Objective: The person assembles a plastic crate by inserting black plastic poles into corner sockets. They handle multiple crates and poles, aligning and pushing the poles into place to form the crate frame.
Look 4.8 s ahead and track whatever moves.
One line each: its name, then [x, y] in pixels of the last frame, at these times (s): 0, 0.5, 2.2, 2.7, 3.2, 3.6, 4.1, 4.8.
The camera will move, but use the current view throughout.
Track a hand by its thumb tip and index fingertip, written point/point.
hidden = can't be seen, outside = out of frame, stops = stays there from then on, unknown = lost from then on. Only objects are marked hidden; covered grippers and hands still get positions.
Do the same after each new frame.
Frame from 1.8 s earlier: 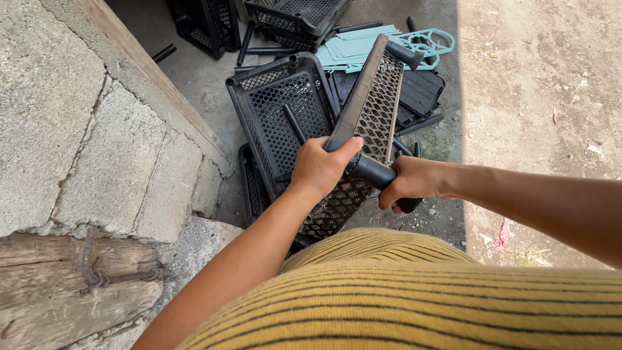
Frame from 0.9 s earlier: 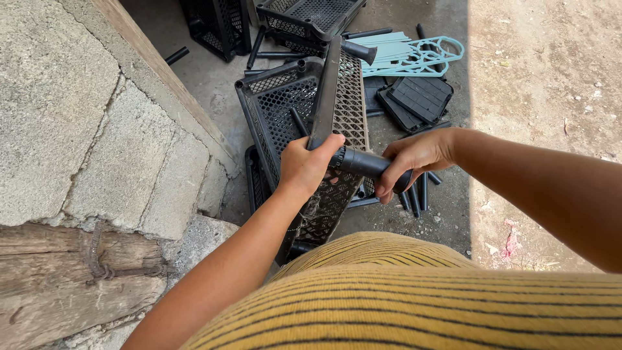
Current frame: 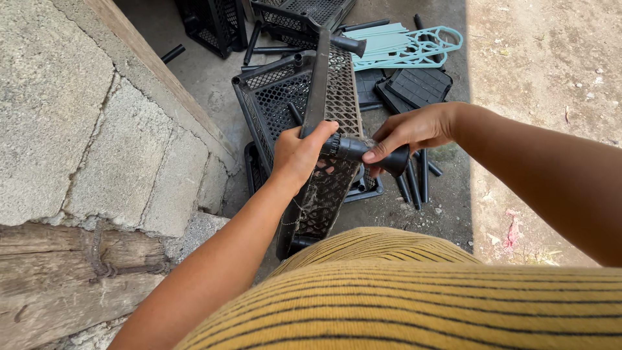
black plastic mesh crate: [326, 146] [321, 154] [319, 154] [314, 150] [315, 150] [312, 125] [317, 105] [343, 113]
short black flared plastic leg: [374, 155] [366, 145] hidden hidden hidden hidden hidden hidden
short black flared plastic leg: [306, 242] [309, 244] [313, 245] [304, 242] [308, 241] [331, 209] [346, 160] [371, 138]
short black flared plastic leg: [350, 45] [338, 53] [331, 57] [327, 53] [322, 53] hidden hidden hidden
left hand: [332, 123]/[331, 140] [326, 118]/[325, 134] [312, 116]/[317, 131] [311, 112]/[316, 128] [309, 106]/[313, 122] [308, 3]/[313, 36] outside/[311, 1] [335, 80]/[337, 108]
right hand: [367, 158]/[372, 167] [359, 165]/[378, 140] [409, 73]/[394, 44] unknown

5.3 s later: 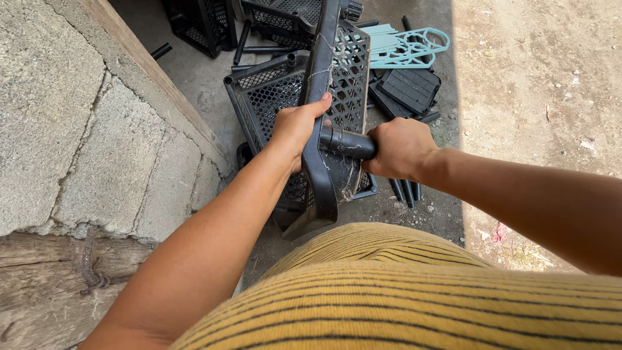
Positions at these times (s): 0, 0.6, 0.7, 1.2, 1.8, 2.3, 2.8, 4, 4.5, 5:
black plastic mesh crate: [335, 112] [338, 113] [334, 109] [326, 111] [340, 107] [327, 105] [325, 104] [310, 107] [310, 113] [289, 122]
short black flared plastic leg: [357, 146] [368, 144] [359, 141] [348, 133] [358, 148] [351, 138] [349, 139] [345, 118] [347, 122] [385, 139]
left hand: [330, 95]/[330, 112] [326, 89]/[328, 114] [323, 86]/[326, 110] [315, 83]/[318, 103] [324, 83]/[324, 111] [312, 84]/[314, 107] [307, 85]/[309, 110] [290, 75]/[294, 93] [287, 80]/[292, 95] [265, 76]/[270, 90]
right hand: [368, 165]/[376, 156] [374, 168]/[375, 168] [376, 171]/[377, 170] [361, 158]/[367, 137] [381, 174]/[372, 179] [365, 162]/[370, 141] [362, 154]/[362, 144] [353, 131]/[359, 118] [360, 112]/[357, 119] [383, 136]/[394, 131]

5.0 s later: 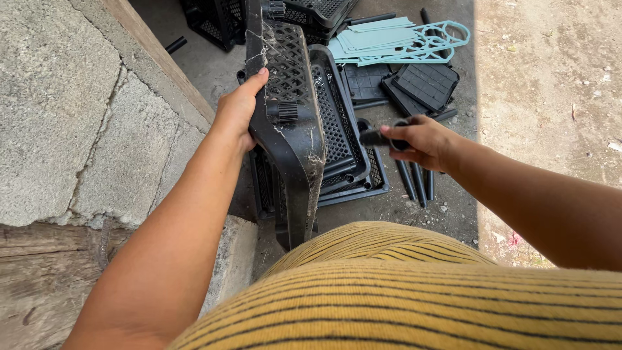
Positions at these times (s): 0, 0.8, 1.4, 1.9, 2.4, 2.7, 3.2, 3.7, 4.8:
black plastic mesh crate: [289, 117] [315, 112] [339, 140] [343, 132] [332, 94] [321, 102] [318, 129] [330, 130] [329, 137]
short black flared plastic leg: hidden hidden [308, 248] [312, 240] [339, 192] [337, 181] [342, 142] [351, 146] [355, 155]
left hand: [265, 70]/[271, 85] outside [332, 163]/[334, 145] [331, 154]/[326, 159] [341, 60]/[332, 81] [332, 44]/[324, 71] [309, 27]/[329, 44] [341, 84]/[338, 101] [346, 95]/[333, 119]
right hand: [383, 133]/[396, 129] [333, 170]/[346, 144] [367, 33]/[365, 38] [374, 80]/[372, 68] [331, 176]/[352, 164] [343, 203]/[354, 178] [358, 171]/[365, 156] [366, 169]/[370, 164] [360, 124]/[370, 150]

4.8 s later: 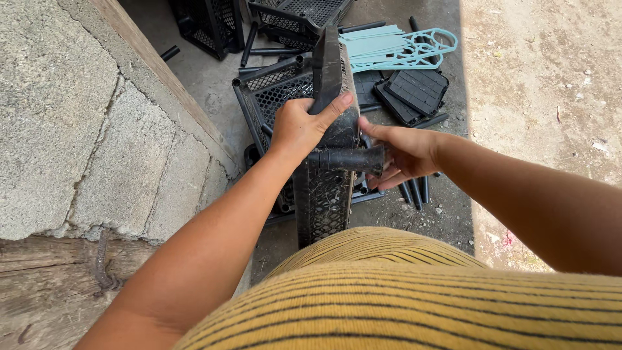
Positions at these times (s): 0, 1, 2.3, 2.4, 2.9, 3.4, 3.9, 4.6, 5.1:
black plastic mesh crate: [328, 141] [339, 144] [341, 145] [339, 145] [329, 138] stops
short black flared plastic leg: [352, 159] [355, 143] [363, 119] [362, 124] [372, 149] [351, 116] [359, 123] [358, 129] [367, 140]
left hand: [349, 100]/[332, 123] [344, 71]/[331, 103] [346, 42]/[316, 81] [346, 43]/[317, 81] [357, 86]/[330, 112] [326, 40]/[300, 79] [331, 48]/[312, 78] [335, 54]/[319, 80] [356, 72]/[331, 101]
right hand: [359, 129]/[367, 155] [377, 121]/[380, 131] [386, 95]/[388, 102] [385, 96]/[388, 103] [372, 110]/[380, 161] [369, 97]/[382, 104] [378, 81]/[373, 121] [363, 122]/[372, 125] [375, 115]/[374, 139]

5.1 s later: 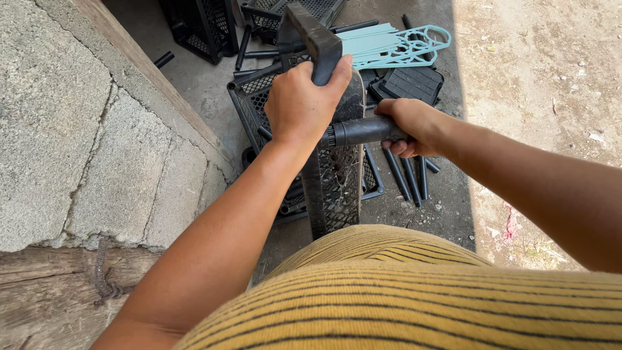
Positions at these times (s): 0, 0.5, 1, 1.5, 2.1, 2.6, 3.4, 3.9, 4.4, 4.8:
black plastic mesh crate: [330, 131] [329, 130] [316, 135] [298, 136] [296, 129] [284, 116] [321, 120] [343, 126] [341, 115] [341, 109]
short black flared plastic leg: [369, 129] [361, 123] [350, 116] [388, 121] hidden hidden hidden hidden hidden hidden
short black flared plastic leg: hidden hidden hidden [357, 222] [354, 215] [341, 209] [343, 133] [364, 158] [360, 157] [363, 150]
left hand: [353, 60]/[330, 92] [331, 50]/[316, 80] [311, 46]/[297, 79] [278, 39]/[266, 81] [258, 13]/[245, 52] outside/[229, 19] [312, 96]/[310, 118] [335, 120]/[326, 144] [338, 118]/[321, 141] [339, 109]/[324, 132]
right hand: [376, 104]/[376, 129] [374, 119]/[381, 101] [378, 107]/[367, 103] [398, 116]/[403, 111] [356, 183]/[354, 164] [362, 219]/[357, 206] [352, 157]/[348, 144] [378, 186]/[381, 176] [369, 182]/[376, 167] [362, 173]/[371, 165]

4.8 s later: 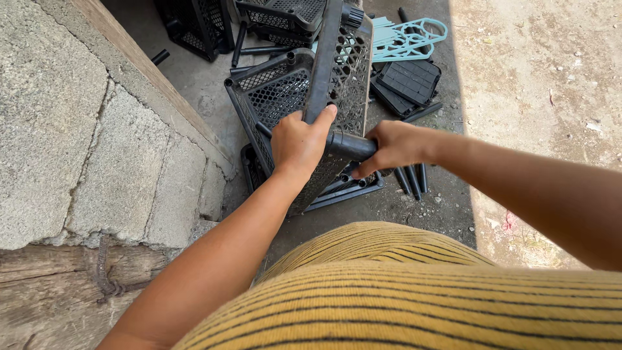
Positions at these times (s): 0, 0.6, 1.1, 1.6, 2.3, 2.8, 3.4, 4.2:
black plastic mesh crate: [335, 107] [329, 115] [333, 114] [340, 118] [343, 123] [329, 141] [337, 152] [329, 189]
short black flared plastic leg: [358, 148] [381, 174] [379, 169] [378, 172] [367, 164] [358, 123] [375, 119] [382, 144]
left hand: [333, 107]/[319, 130] [349, 134]/[328, 153] [348, 130]/[330, 149] [346, 126]/[330, 148] [338, 124]/[331, 153] [331, 91]/[328, 121] [341, 118]/[347, 128] [367, 128]/[347, 147]
right hand: [357, 169]/[366, 162] [379, 151]/[380, 179] [383, 152]/[380, 172] [369, 171]/[385, 181] [377, 183]/[384, 174] [376, 144]/[381, 129] [390, 152]/[394, 137] [380, 169]/[396, 162]

